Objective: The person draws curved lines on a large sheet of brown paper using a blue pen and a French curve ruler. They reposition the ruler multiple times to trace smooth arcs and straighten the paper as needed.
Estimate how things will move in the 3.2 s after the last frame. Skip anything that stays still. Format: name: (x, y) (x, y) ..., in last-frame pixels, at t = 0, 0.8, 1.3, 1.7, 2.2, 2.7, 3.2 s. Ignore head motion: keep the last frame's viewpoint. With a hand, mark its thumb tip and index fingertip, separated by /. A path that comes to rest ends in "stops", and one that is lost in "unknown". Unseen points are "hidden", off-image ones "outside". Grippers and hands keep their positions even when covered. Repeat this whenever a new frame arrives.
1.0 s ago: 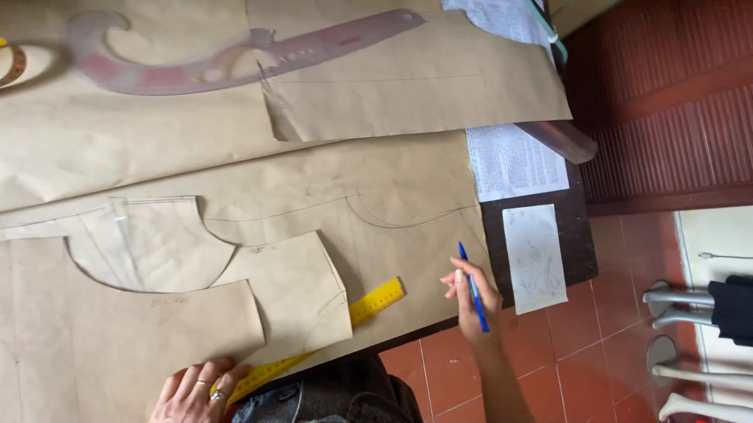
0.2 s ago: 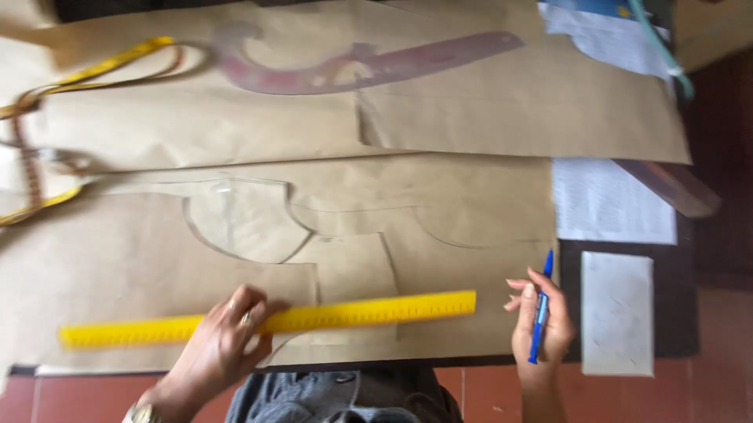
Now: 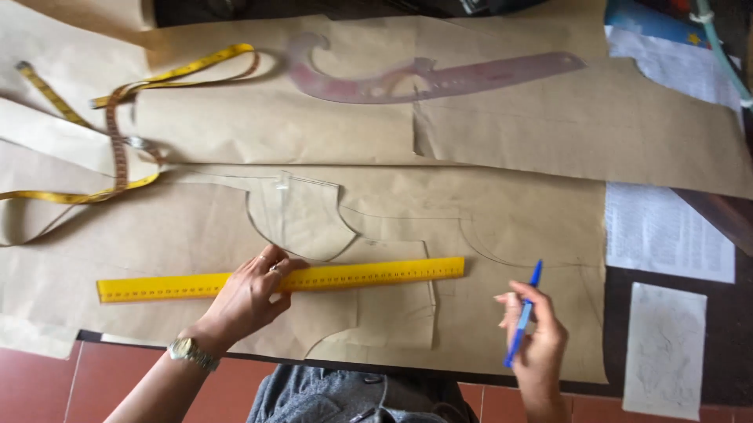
blue pen: (524, 315) (353, 276) (346, 269) stops
yellow measuring tape: (118, 143) (118, 143) (112, 133) (119, 135) (119, 181) (278, 317) (425, 331)
left hand: (282, 295)/(306, 263) (95, 127)/(66, 110) (115, 99)/(110, 103) (110, 98)/(110, 106) (129, 185)/(132, 192) (362, 346)/(383, 372) (423, 347)/(430, 335)
right hand: (508, 301)/(511, 287) (357, 285)/(356, 264) (382, 315)/(380, 298) (386, 315)/(382, 300) (375, 303)/(370, 290) (379, 388)/(356, 336) (646, 345)/(586, 344)

